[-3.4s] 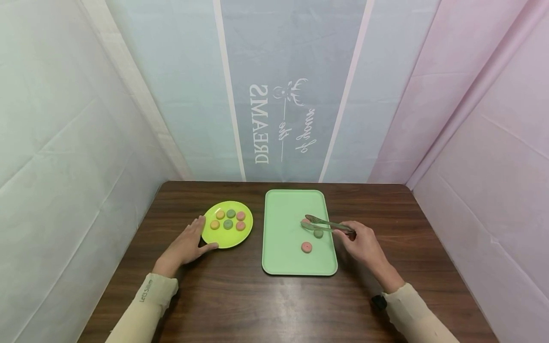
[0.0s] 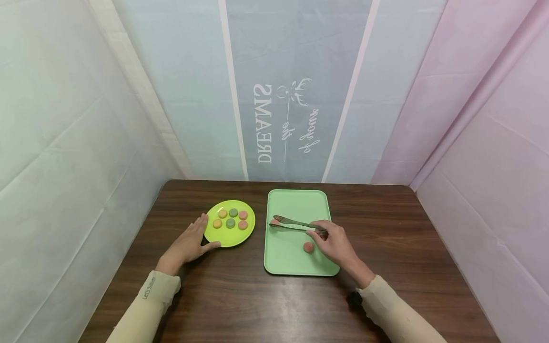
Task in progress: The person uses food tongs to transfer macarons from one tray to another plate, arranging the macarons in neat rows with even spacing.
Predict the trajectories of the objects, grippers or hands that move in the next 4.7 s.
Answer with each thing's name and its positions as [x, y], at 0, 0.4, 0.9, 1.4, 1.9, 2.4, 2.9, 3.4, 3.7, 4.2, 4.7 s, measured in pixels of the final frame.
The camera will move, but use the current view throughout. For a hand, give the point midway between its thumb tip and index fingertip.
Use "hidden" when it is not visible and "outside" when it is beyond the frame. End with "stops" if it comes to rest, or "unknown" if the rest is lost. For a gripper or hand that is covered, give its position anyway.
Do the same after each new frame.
metal food tongs: [298, 225] [293, 225] [287, 226] [279, 227] [272, 226] [264, 226] [258, 225] [252, 225] [249, 225] [242, 226] [237, 226]
pink macaron: [274, 222] [269, 223] [263, 224] [255, 225] [248, 225] [240, 224] [235, 224] [229, 225] [226, 226] [220, 229] [216, 228]
right hand: [311, 232] [306, 232] [300, 232] [292, 233] [284, 232] [276, 230] [271, 229] [264, 228] [260, 230] [253, 231] [247, 230]

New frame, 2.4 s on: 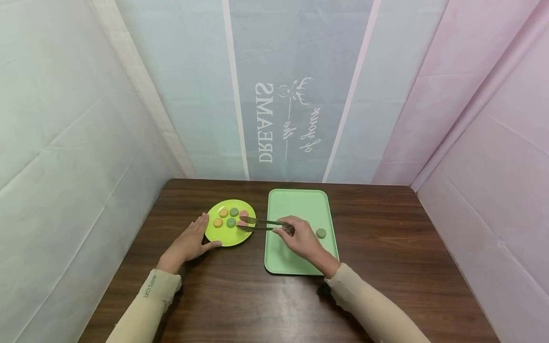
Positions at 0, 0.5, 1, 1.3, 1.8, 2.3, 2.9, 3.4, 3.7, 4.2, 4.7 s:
metal food tongs: [265, 225] [259, 223] [253, 223] [250, 223] [243, 225] [238, 225] stops
pink macaron: [241, 223] [236, 223] [230, 223] [226, 225] [221, 227] [217, 227] [216, 228] stops
right hand: [277, 229] [272, 228] [265, 227] [261, 229] [254, 230] [248, 228] [244, 228] stops

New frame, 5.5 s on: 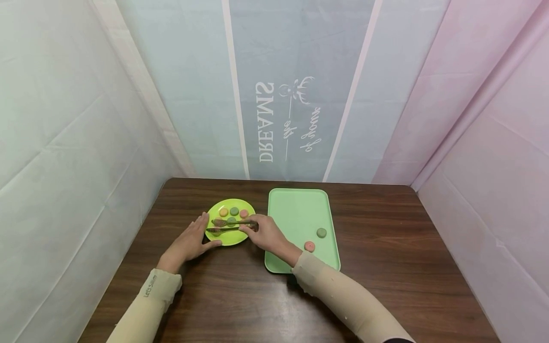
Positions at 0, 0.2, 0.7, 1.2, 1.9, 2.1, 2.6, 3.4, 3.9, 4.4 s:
metal food tongs: [233, 225] [234, 225] [240, 222] [249, 219] [261, 218] [265, 218] [275, 218] [293, 217] [301, 217] [309, 217]
right hand: [242, 227] [243, 227] [248, 225] [258, 224] [271, 221] [274, 221] [286, 222] [302, 222] [313, 222] [323, 222]

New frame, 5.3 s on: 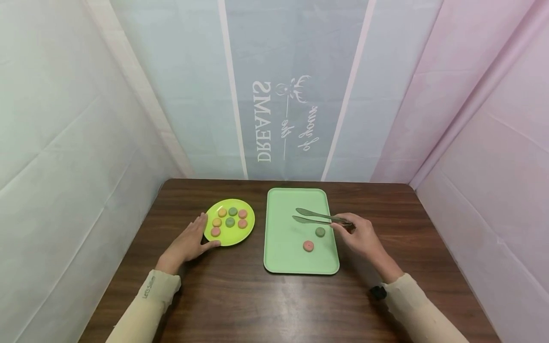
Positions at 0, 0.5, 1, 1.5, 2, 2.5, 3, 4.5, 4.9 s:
metal food tongs: [323, 218] [331, 221] [338, 225] [345, 228] [346, 232] [344, 231] [344, 232] [328, 230] [323, 229]
green macaron: [320, 232] [320, 232] [320, 232] [320, 232] [320, 232] [320, 232] [319, 231] [304, 229] [298, 227]
right hand: [338, 223] [347, 227] [354, 232] [361, 237] [363, 240] [360, 240] [360, 240] [344, 237] [339, 235]

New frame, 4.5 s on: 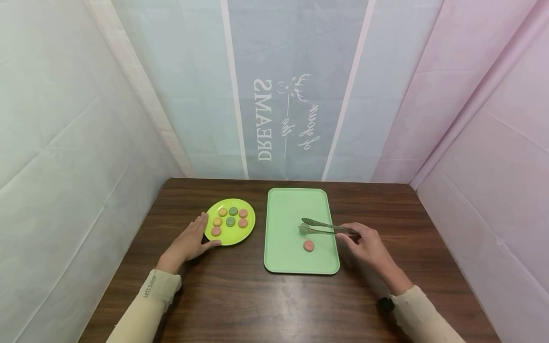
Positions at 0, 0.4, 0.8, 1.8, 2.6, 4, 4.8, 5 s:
metal food tongs: [329, 229] [323, 228] [319, 224] [302, 221] [292, 220] [272, 217] [261, 223] [258, 224]
green macaron: [305, 228] [298, 226] [294, 223] [278, 219] [268, 219] [247, 216] [237, 223] [234, 225]
right hand: [345, 235] [339, 233] [334, 231] [318, 228] [306, 226] [285, 221] [272, 227] [270, 228]

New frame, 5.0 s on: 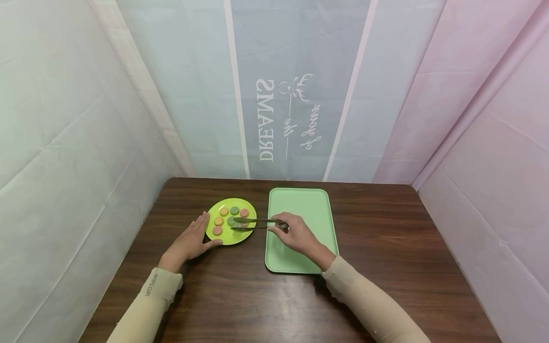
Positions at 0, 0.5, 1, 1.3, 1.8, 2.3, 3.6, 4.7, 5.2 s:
metal food tongs: [260, 224] [255, 229] [252, 225] [250, 225] [249, 225] [249, 226] [264, 223] [289, 220] [301, 219]
right hand: [271, 228] [267, 231] [262, 229] [262, 228] [259, 228] [259, 229] [275, 228] [301, 225] [314, 225]

